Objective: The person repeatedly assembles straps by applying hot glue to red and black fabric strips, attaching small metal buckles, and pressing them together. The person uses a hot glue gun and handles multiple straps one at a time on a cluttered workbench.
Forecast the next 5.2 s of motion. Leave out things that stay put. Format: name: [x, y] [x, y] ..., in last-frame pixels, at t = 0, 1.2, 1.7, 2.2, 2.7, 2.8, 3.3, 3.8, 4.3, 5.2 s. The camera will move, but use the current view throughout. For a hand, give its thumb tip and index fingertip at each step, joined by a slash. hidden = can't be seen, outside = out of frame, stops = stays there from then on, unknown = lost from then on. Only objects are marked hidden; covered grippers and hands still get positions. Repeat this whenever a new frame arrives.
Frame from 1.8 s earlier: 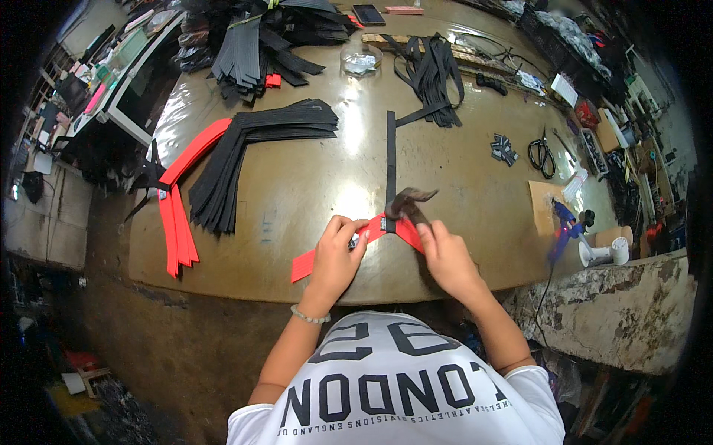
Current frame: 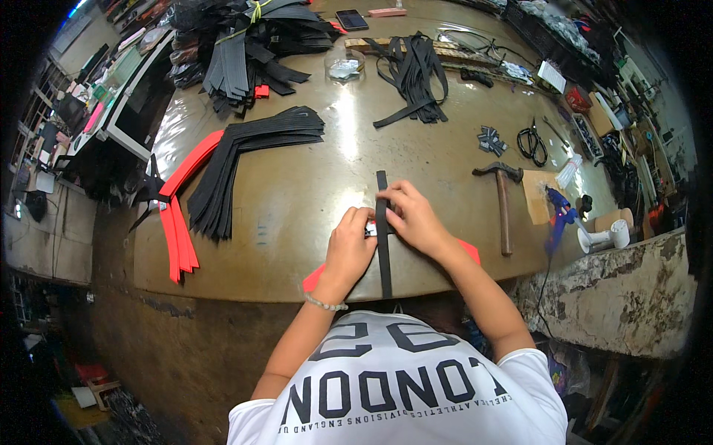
blue hot glue gun: [560, 209] [484, 193] [435, 200] [503, 194] [563, 211] stops
red V-shaped strap: [373, 226] [390, 216] [389, 215] [399, 217] stops
narrow black webbing strip: [382, 231] [390, 245] stops
bunch of white labels: [370, 230] hidden hidden hidden [369, 231] [369, 235] [361, 236] [348, 261] [371, 235] [370, 245]
white printed label: hidden hidden hidden hidden hidden [377, 226] [374, 220] [398, 229] [408, 236] [411, 237]
left hand: [377, 227]/[373, 215] [379, 238]/[380, 227] [378, 233]/[380, 223] [373, 229]/[369, 208] [369, 213]/[374, 189] [371, 217]/[375, 192] [359, 205]/[368, 189] [373, 222]/[379, 224] [404, 234]/[403, 222] [402, 240]/[400, 238]
right hand: [393, 214]/[380, 192] [483, 207]/[490, 193] [428, 212]/[443, 187] [511, 208]/[510, 202] [423, 238]/[417, 236] [382, 245]/[379, 240] [390, 235]/[388, 224] [418, 233]/[409, 226] [414, 228]/[403, 220] [419, 243]/[412, 235]

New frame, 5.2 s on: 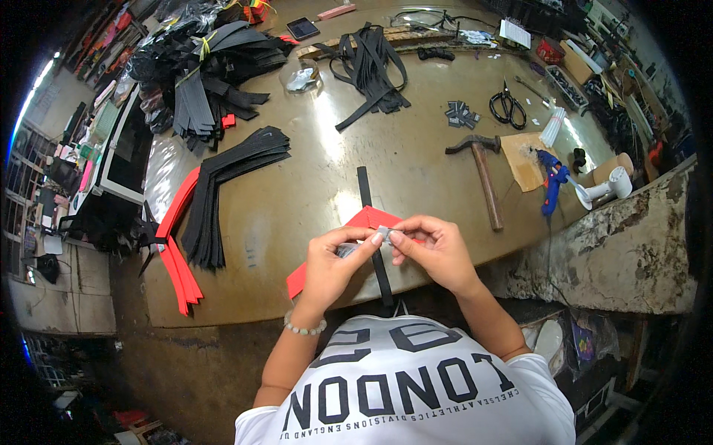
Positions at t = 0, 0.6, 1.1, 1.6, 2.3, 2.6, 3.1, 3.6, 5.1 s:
hammer with wooden handle: [483, 175] [483, 175] [483, 175] [483, 175] [483, 175] [483, 175] [402, 220] [489, 173] [483, 184]
red V-shaped strap: [369, 216] [370, 215] [367, 219] [368, 217] [380, 221] [371, 227] [365, 230] [371, 234] [157, 228]
narrow black webbing strip: [377, 254] [377, 254] [377, 254] [375, 237] [378, 206] [362, 191] [362, 191] [366, 191] [136, 235]
bunch of white labels: [346, 249] [348, 230] [335, 245] [348, 237] [348, 240] [348, 241] [348, 242] hidden [307, 132]
white printed label: [384, 234] [374, 220] [372, 221] [373, 220] [375, 227] [376, 230] [376, 230] [377, 236] hidden
left hand: [376, 238]/[376, 236] [367, 219]/[355, 222] [354, 232]/[342, 228] [366, 232]/[359, 225] [374, 227]/[367, 217] [369, 235]/[366, 222] [332, 226]/[335, 215] [384, 236]/[356, 229] [313, 132]/[304, 124]
right hand: [394, 238]/[387, 231] [377, 219]/[388, 223] [377, 224]/[388, 228] [377, 224]/[389, 227] [375, 189]/[366, 190] [472, 160]/[493, 143] [403, 239]/[419, 238] [490, 181]/[503, 184] [485, 193]/[502, 186]

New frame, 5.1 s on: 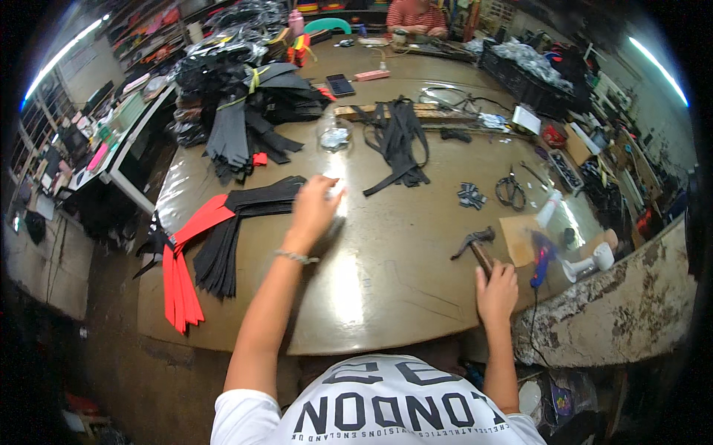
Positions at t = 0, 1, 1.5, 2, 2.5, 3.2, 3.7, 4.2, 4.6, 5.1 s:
narrow black webbing strip: [385, 182] [399, 177] [398, 192] [392, 236] [412, 236] [411, 236] [371, 255] stops
bunch of white labels: [335, 190] hidden hidden [344, 311] [377, 308] hidden hidden [349, 277] stops
left hand: [342, 191]/[333, 181] [369, 202]/[367, 202] [363, 222]/[357, 229] [362, 307]/[357, 307] [397, 300]/[392, 302] [393, 324]/[387, 324] [364, 329]/[357, 328] [324, 245]/[340, 241] [316, 247]/[331, 238] [342, 258]/[342, 240]
right hand: [483, 266]/[498, 261] [445, 354]/[444, 355] [444, 356]/[441, 358] [445, 366]/[441, 367] [409, 248]/[396, 254] [400, 154]/[398, 157] [357, 170]/[364, 159] [361, 287]/[362, 278] [357, 296]/[359, 282] [358, 299]/[356, 286]

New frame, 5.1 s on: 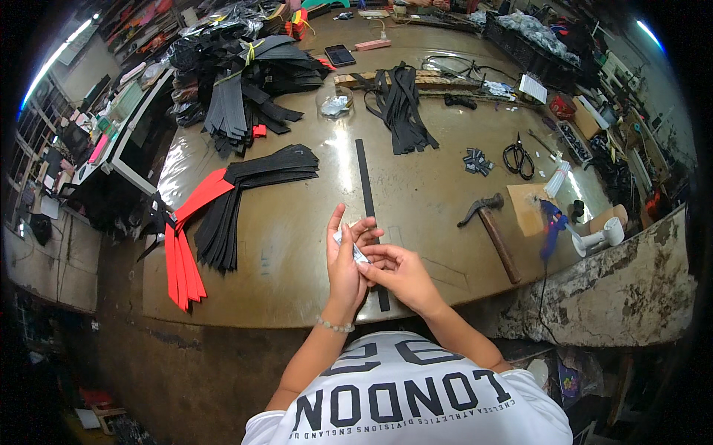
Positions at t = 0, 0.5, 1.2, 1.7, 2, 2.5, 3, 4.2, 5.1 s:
blue hot glue gun: [554, 219] [554, 219] [554, 219] [554, 219] [554, 219] [554, 219] [554, 219] [425, 235] [514, 185]
narrow black webbing strip: [370, 211] [370, 211] [374, 223] stops
bunch of white labels: [350, 246] [326, 295] hidden hidden hidden hidden hidden hidden [355, 319]
left hand: [343, 224]/[344, 207] [345, 288]/[343, 273] [384, 321]/[383, 307] [386, 324]/[380, 311] [385, 322]/[381, 309] [381, 324]/[377, 309] [375, 325]/[372, 307] [386, 322]/[383, 308] [379, 325]/[370, 290]
right hand: [362, 267]/[359, 254] [397, 257]/[388, 252] [459, 410]/[450, 392] [553, 276]/[557, 274] [426, 316]/[432, 313] [455, 301]/[456, 298] [450, 294]/[456, 282] [426, 250]/[433, 220] [511, 209]/[517, 202]

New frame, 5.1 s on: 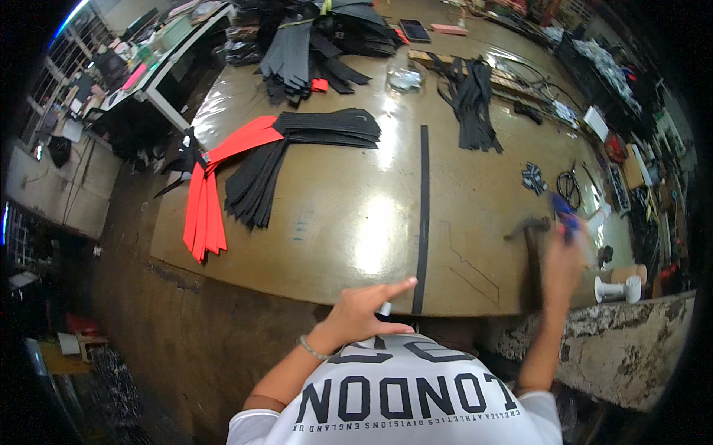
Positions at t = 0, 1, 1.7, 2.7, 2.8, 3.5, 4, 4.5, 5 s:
blue hot glue gun: [567, 216] [596, 255] [596, 255] [596, 255] [596, 255] [595, 255] [509, 228] [467, 224] [534, 230]
red V-shaped strap: [207, 161] [193, 165] stops
black V-shaped strap: hidden [280, 125] [281, 101] [421, 232] [421, 233] [419, 231] [422, 236] stops
bunch of white labels: [384, 308] hidden hidden [390, 243] [390, 243] [403, 247] stops
left hand: [406, 319]/[408, 281] [284, 140]/[268, 132] [289, 117]/[271, 109] [409, 237]/[396, 235] [409, 238]/[397, 235] [402, 250]/[419, 234] [410, 243]/[410, 230] stops
right hand: [555, 236]/[561, 231] [563, 282]/[566, 281] [526, 221]/[531, 206] [434, 237]/[435, 230] [433, 237]/[435, 229] [590, 260]/[598, 275] [507, 237]/[518, 215] [460, 236]/[476, 211] [535, 245]/[538, 238]

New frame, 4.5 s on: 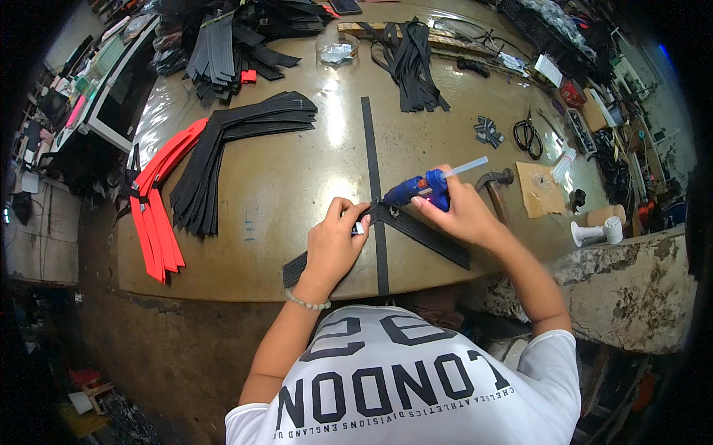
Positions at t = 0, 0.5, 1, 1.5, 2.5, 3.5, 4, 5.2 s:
hammer with wooden handle: [497, 198] [497, 198] [497, 198] [497, 198] [497, 198] [497, 198] [497, 198] [440, 226]
blue hot glue gun: [421, 190] [497, 185] [557, 205] stops
black V-shaped strap: [378, 211] [378, 210] [375, 211] [380, 223] stops
bunch of white labels: [359, 228] [357, 228] [353, 229] [356, 241] hidden [357, 237] hidden [343, 248]
small dark logo tag: hidden hidden hidden [469, 151] [390, 230] stops
left hand: [369, 220]/[366, 207] [367, 220]/[364, 208] [364, 221]/[361, 211] [368, 234]/[363, 224] [375, 279]/[380, 261] [381, 237]/[368, 222] [382, 236]/[381, 217] [348, 237]/[349, 226]
right hand: [416, 204]/[430, 175] [500, 199]/[503, 191] [498, 145]/[498, 139] [473, 154]/[473, 146] [388, 231]/[391, 221] [376, 203]/[376, 200] [405, 245]/[389, 230] [431, 242]/[443, 246]

